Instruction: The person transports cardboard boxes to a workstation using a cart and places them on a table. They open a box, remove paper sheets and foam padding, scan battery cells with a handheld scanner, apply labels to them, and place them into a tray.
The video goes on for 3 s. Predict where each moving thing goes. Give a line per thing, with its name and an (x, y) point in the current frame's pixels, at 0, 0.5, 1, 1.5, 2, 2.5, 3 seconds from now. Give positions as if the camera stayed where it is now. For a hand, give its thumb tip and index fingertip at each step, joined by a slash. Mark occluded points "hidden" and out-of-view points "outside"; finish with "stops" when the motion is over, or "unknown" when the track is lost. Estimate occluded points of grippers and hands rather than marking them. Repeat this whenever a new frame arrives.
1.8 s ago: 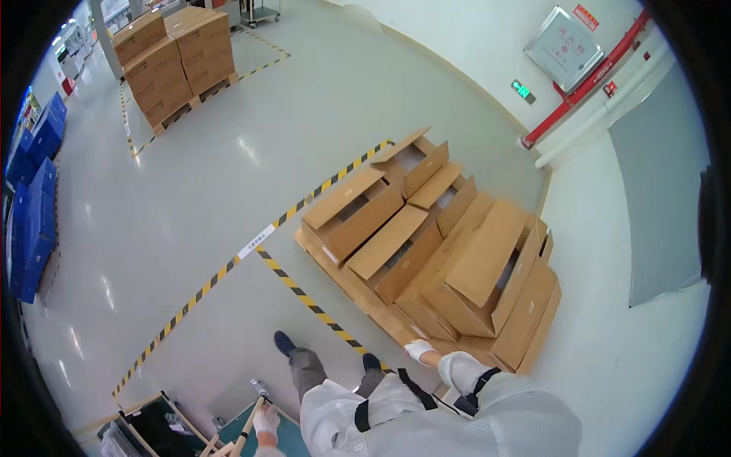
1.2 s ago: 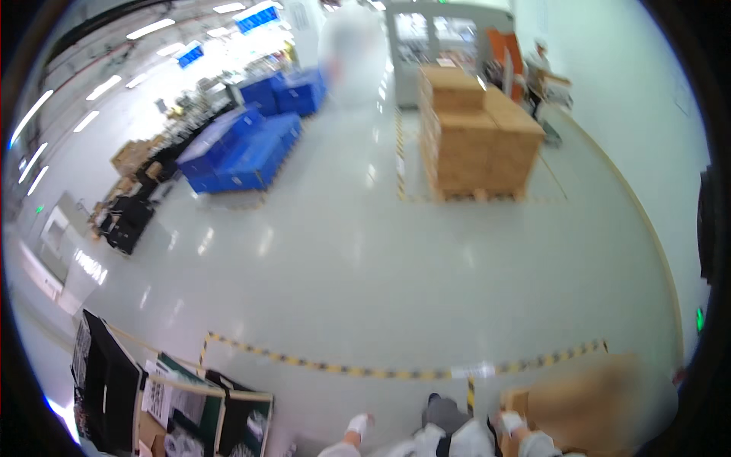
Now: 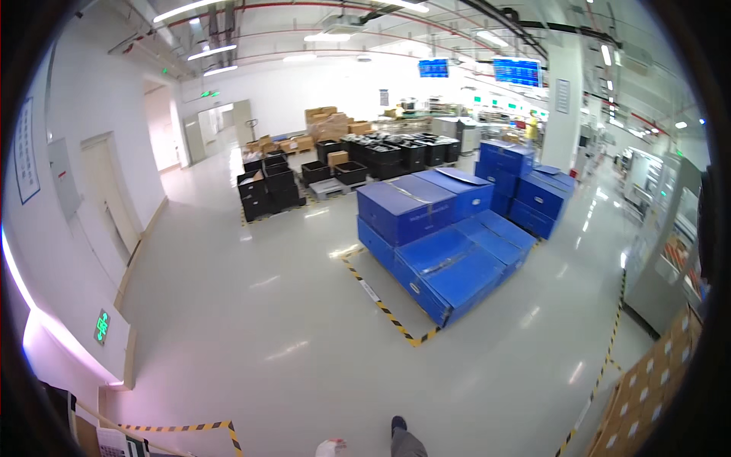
left hand: (339, 441)/(344, 444) (316, 325)/(322, 330) (305, 256)/(309, 260) (297, 231)/(296, 234) (326, 186)/(326, 188) (369, 175)/(368, 177) (408, 162)/(407, 163)
right hand: outside (406, 296)/(404, 299) (380, 268)/(381, 272) (350, 123)/(342, 124) (368, 109)/(361, 108) (403, 143)/(404, 144) (418, 111)/(419, 112)

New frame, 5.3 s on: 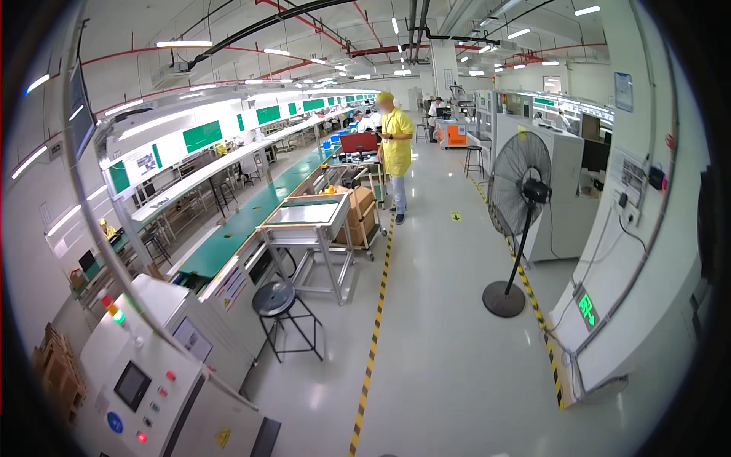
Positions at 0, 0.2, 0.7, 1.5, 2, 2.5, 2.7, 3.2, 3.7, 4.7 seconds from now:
cart with cream tube handle: (365, 223) (365, 223) (365, 223) (365, 223) (354, 218) (362, 207) (364, 203) (361, 192) stops
left hand: outside (351, 434)/(349, 436) (373, 297)/(375, 298) (368, 183)/(365, 181) (350, 187)/(351, 191) (351, 189)/(352, 191) (351, 190)/(352, 193) (333, 191)/(332, 197) (324, 208)/(319, 214) (326, 208)/(324, 218)
right hand: (481, 456)/(483, 456) (469, 380)/(468, 383) (466, 314)/(464, 317) (423, 215)/(422, 218) (401, 191)/(400, 193) (370, 187)/(371, 189) (357, 188)/(358, 190) (334, 199)/(336, 200) stops

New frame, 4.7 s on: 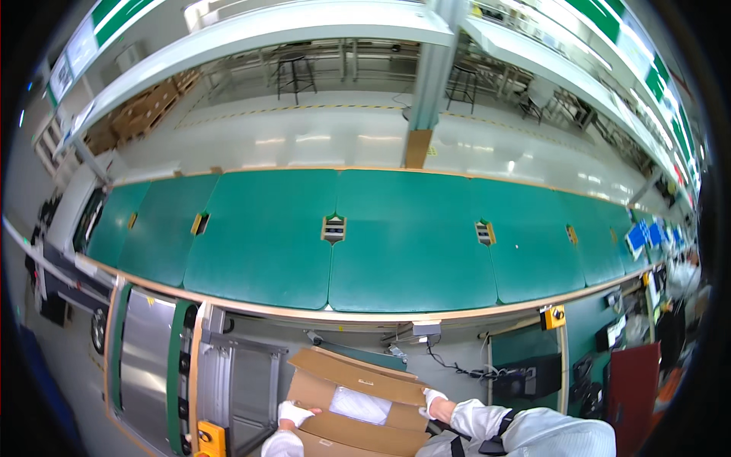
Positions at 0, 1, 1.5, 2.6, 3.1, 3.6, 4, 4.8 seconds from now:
brown cardboard box: (358, 406) (422, 396) (499, 250) (610, 236) (612, 226) stops
brown cardboard box: outside outside outside outside outside (345, 456) outside (365, 435)
left hand: (326, 409)/(306, 398) outside (426, 248)/(412, 245) (354, 389)/(345, 393) outside outside/(273, 446) outside/(286, 456) outside
right hand: (428, 388)/(431, 393) (486, 296)/(481, 302) (551, 208)/(546, 212) (630, 237)/(627, 236) (573, 231)/(570, 223) (414, 452)/(412, 456) (410, 448)/(406, 456) (417, 375)/(421, 378)

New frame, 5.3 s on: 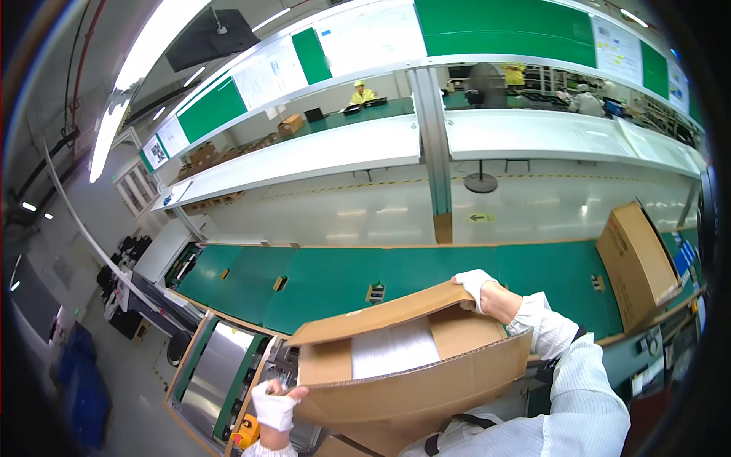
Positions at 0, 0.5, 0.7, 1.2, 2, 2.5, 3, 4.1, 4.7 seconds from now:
brown cardboard box: (405, 366) (432, 278) (428, 275) (441, 281) stops
left hand: (307, 388)/(276, 400) (381, 266)/(359, 273) (383, 262)/(361, 265) (321, 428)/(303, 430) outside unknown
right hand: (451, 282)/(454, 284) (487, 244)/(488, 248) (481, 235)/(481, 239) (493, 275)/(492, 281) outside unknown

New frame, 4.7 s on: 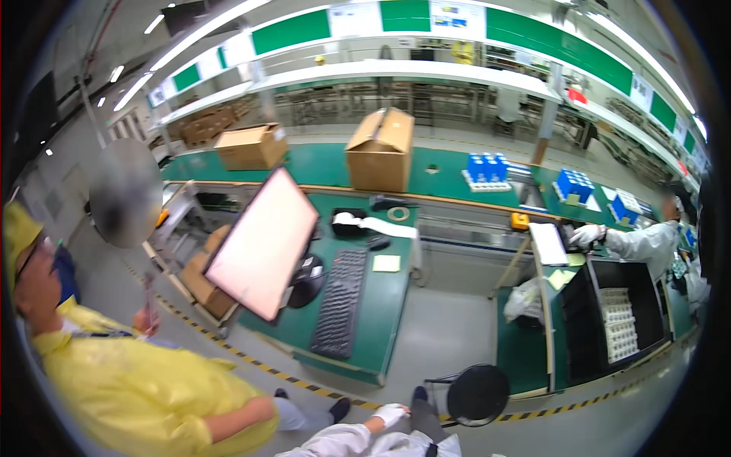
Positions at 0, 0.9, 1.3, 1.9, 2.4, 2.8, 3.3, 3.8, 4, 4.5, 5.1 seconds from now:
white tray of blue battery cells: (487, 173) (487, 173) (487, 173) (487, 172) (476, 166) (465, 162) stops
left hand: (409, 413)/(409, 412) (460, 252)/(455, 252) (468, 212)/(460, 211) (469, 215)/(458, 206) (456, 208)/(448, 203) (441, 214)/(439, 215) (415, 270)/(414, 273) (391, 311)/(393, 311) (384, 319)/(388, 320) (373, 331)/(374, 351) (374, 327)/(375, 347)
right hand: outside (493, 268)/(491, 270) (508, 208)/(513, 207) (500, 212)/(504, 204) (487, 211)/(493, 201) (494, 217)/(496, 214) (419, 217)/(418, 216) (392, 251)/(382, 249) (389, 260)/(376, 255) stops

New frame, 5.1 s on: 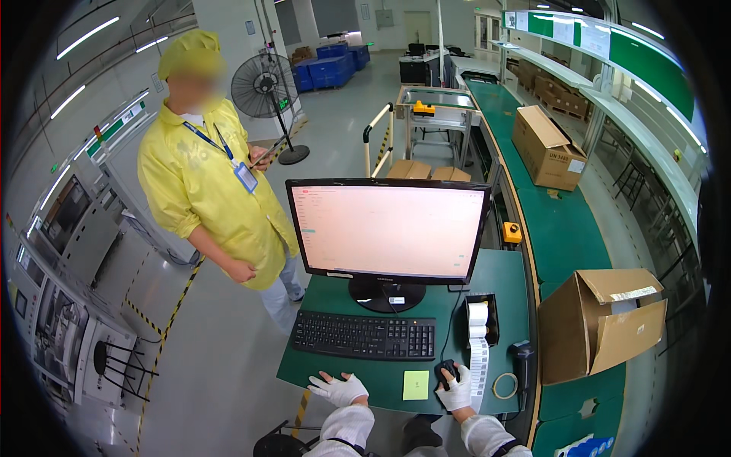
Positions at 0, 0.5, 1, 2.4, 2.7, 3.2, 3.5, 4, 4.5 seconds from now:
black handheld barcode scanner: (522, 366) (522, 366) (522, 366) (522, 366) (522, 366) (522, 366) (522, 366) (512, 361) (484, 418)
white label strip on a roll: (477, 348) (477, 348) (477, 348) (477, 348) (477, 348) (477, 348) (477, 348) (477, 348) (473, 362)
right hand: (443, 385)/(444, 371) (441, 385)/(441, 371) (440, 384)/(440, 370) (617, 338)/(619, 340) (585, 396)/(600, 395) (596, 375)/(597, 378) (590, 403)/(602, 389) (508, 376)/(522, 362) (482, 431)/(484, 426)

